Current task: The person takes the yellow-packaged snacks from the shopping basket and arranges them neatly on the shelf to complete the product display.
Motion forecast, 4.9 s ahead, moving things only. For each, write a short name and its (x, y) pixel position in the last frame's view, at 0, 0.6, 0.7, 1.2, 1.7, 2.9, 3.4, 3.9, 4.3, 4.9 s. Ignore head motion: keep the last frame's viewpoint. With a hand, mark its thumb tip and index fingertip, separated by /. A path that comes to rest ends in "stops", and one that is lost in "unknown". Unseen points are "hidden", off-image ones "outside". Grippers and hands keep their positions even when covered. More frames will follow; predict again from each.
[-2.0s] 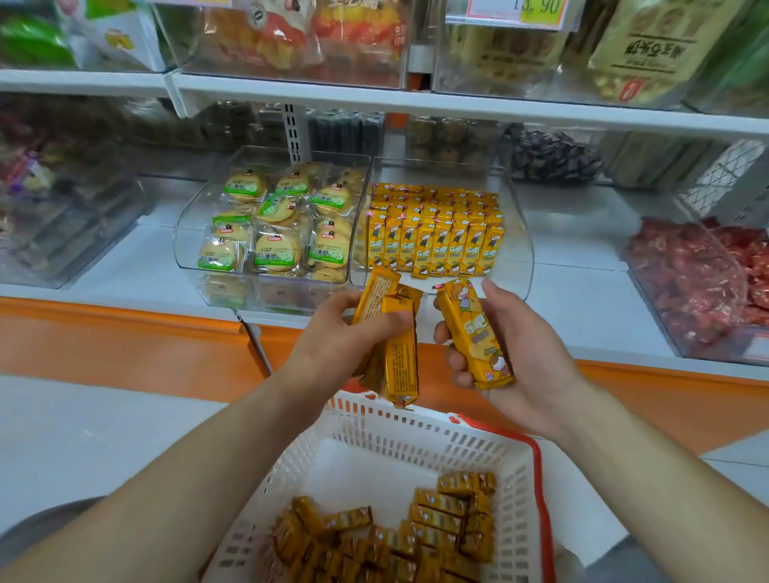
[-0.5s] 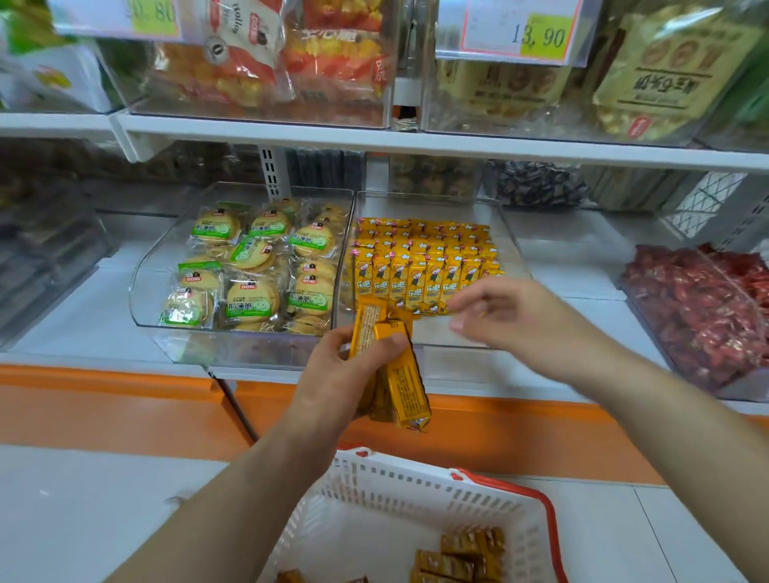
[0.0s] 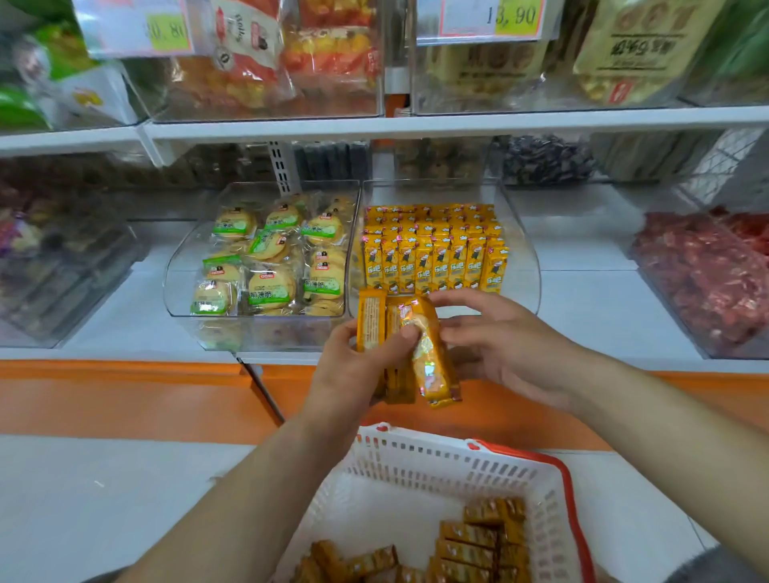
yellow snack packet: (429, 350) (454, 311) (457, 283) (432, 320) (472, 257) (461, 266) stops
yellow snack packet: (400, 355) (388, 333) (385, 330) (385, 330) (370, 316) (457, 336) (446, 329) (448, 253) (446, 275) (431, 261)
yellow snack packet: (371, 327) (361, 314) (358, 311) (359, 309) (352, 300) (407, 340) (398, 333) (376, 311) (363, 296) (399, 320)
left hand: (419, 333)/(393, 320) (394, 322)/(380, 306) (393, 320)/(377, 304) (395, 320)/(378, 302) (384, 308)/(370, 293) (426, 347)/(421, 335) (434, 349)/(413, 331) (393, 322)/(387, 304) (375, 301)/(364, 285) (415, 331)/(401, 309)
right hand: (434, 333)/(420, 302) (462, 292)/(467, 267) (475, 284)/(476, 256) (424, 324)/(426, 264) (471, 249)/(472, 226) (452, 318)/(441, 301) (449, 305)/(447, 274) (456, 251)/(466, 226) (459, 264)/(458, 246) (420, 289)/(413, 278)

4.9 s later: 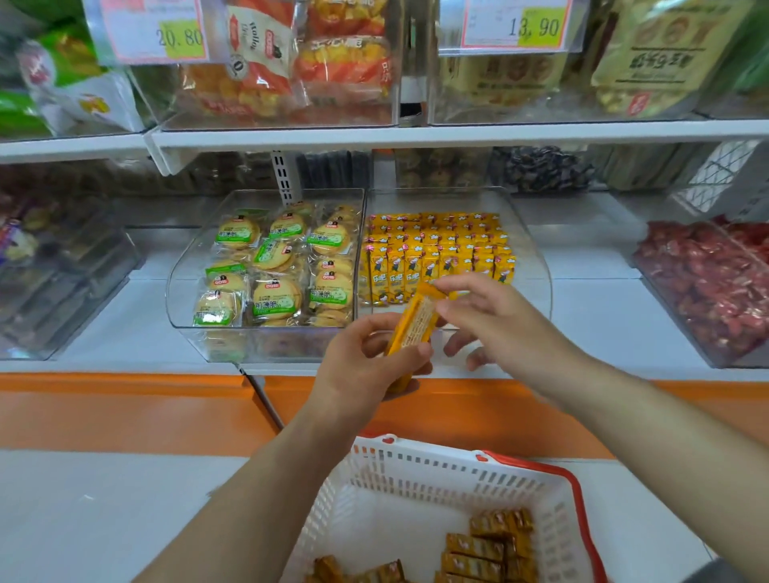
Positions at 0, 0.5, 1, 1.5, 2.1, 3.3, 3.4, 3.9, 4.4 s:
yellow snack packet: (412, 331) (440, 343) (417, 318) (437, 267) (441, 285) hidden hidden hidden hidden
left hand: (430, 342)/(413, 319) (429, 347)/(428, 342) (410, 326)/(392, 314) (392, 319)/(350, 289) (376, 320)/(339, 285) (355, 571)/(351, 549) (359, 569)/(357, 551) outside/(354, 554) outside/(362, 555)
right hand: (435, 300)/(427, 288) (454, 347)/(444, 296) (437, 315)/(442, 287) (440, 254)/(441, 232) (444, 272)/(443, 243) outside/(393, 577) outside (428, 577)/(439, 579) (417, 581)/(421, 558)

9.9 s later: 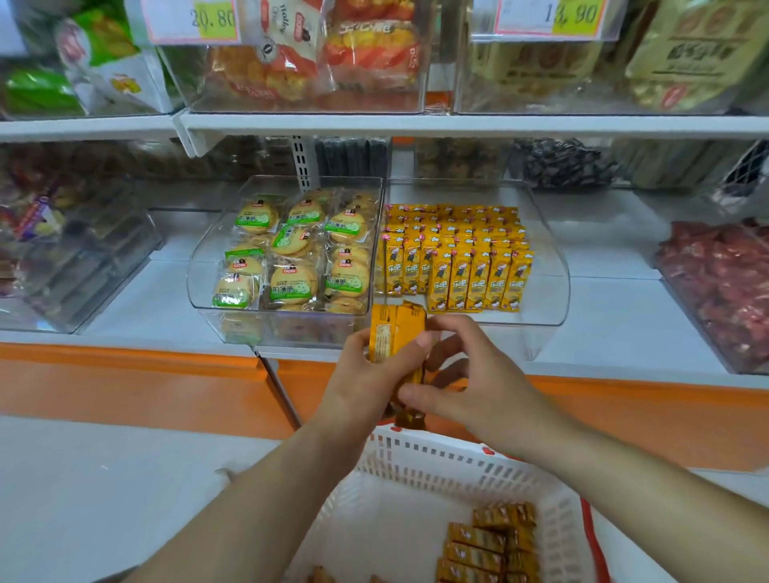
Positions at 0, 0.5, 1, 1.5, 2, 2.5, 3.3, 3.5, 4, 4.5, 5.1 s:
yellow snack packet: (410, 351) (429, 352) (457, 295) (430, 252) (424, 267) (422, 285) stops
yellow snack packet: (410, 417) (400, 372) (377, 340) (368, 328) (365, 327) (399, 336) (442, 280) (420, 252) (407, 278) stops
yellow snack packet: (382, 335) (371, 335) (350, 307) (341, 298) (341, 299) (374, 308) (358, 313) (361, 307) (361, 306) (405, 318) (430, 331)
left hand: (439, 337)/(403, 334) (424, 353)/(392, 333) (382, 325)/(364, 306) (365, 308)/(345, 291) (361, 306)/(338, 290) (387, 324)/(376, 299) (368, 319)/(365, 299) (357, 307)/(356, 291) (355, 307)/(347, 283) (415, 333)/(397, 299) (433, 342)/(422, 319)
right hand: (396, 389)/(415, 322) (427, 350)/(426, 321) (460, 278)/(473, 244) (431, 260)/(429, 240) (416, 275)/(418, 241) (414, 300)/(406, 291) (450, 275)/(464, 251) (425, 248)/(437, 228) (404, 262)/(408, 244) (427, 291)/(417, 279) (450, 325)/(442, 296)

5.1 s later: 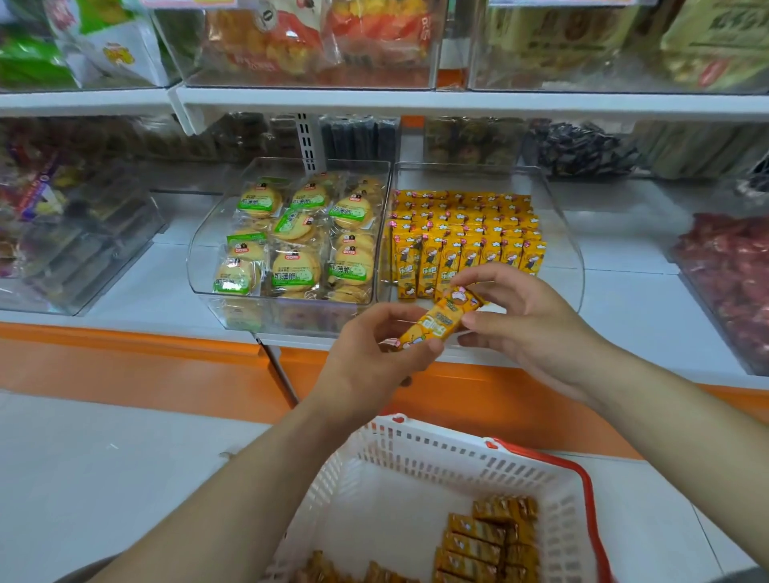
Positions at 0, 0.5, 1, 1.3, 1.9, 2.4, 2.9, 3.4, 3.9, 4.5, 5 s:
yellow snack packet: (436, 322) (375, 297) (384, 235) (396, 246) (395, 271) (396, 259) stops
yellow snack packet: hidden hidden hidden hidden hidden hidden hidden hidden hidden (388, 560) (392, 506)
left hand: (440, 336)/(428, 311) (375, 290)/(361, 262) (395, 243)/(389, 207) (401, 253)/(400, 222) (398, 247)/(402, 217) (391, 292)/(377, 282) (386, 293)/(375, 262) (401, 467)/(396, 454) outside/(408, 568) (392, 543)/(394, 535) (383, 499)/(386, 483)
right hand: (457, 318)/(450, 287) (420, 300)/(413, 298) (407, 263)/(406, 236) (415, 259)/(411, 235) (417, 258)/(420, 228) (388, 269)/(403, 211) (388, 262)/(404, 210) (431, 469)/(430, 453) (455, 552)/(459, 523) (455, 552)/(446, 524) (404, 504)/(411, 495)

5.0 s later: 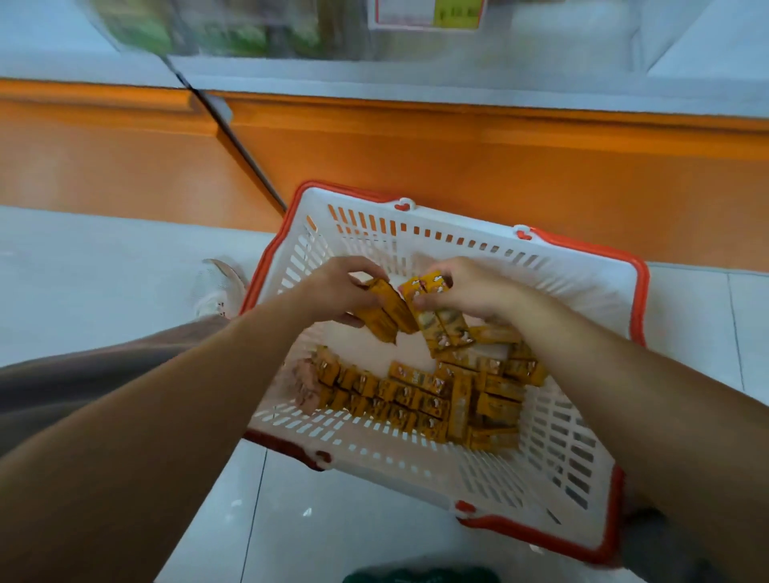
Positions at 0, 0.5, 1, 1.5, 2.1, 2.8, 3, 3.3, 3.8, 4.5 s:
yellow snack packet: (448, 308) (768, 131) outside outside outside outside outside outside outside outside
yellow snack packet: (424, 315) hidden hidden hidden hidden outside outside outside outside outside
yellow snack packet: (394, 305) (455, 74) (440, 18) outside outside outside outside outside outside outside
bunch of yellow snack packets: (374, 319) (362, 65) (372, 5) outside outside outside outside outside outside outside
left hand: (384, 299)/(387, 284) outside outside outside outside outside outside outside outside outside
right hand: (407, 303)/(416, 296) outside/(508, 26) outside outside outside outside outside outside outside outside

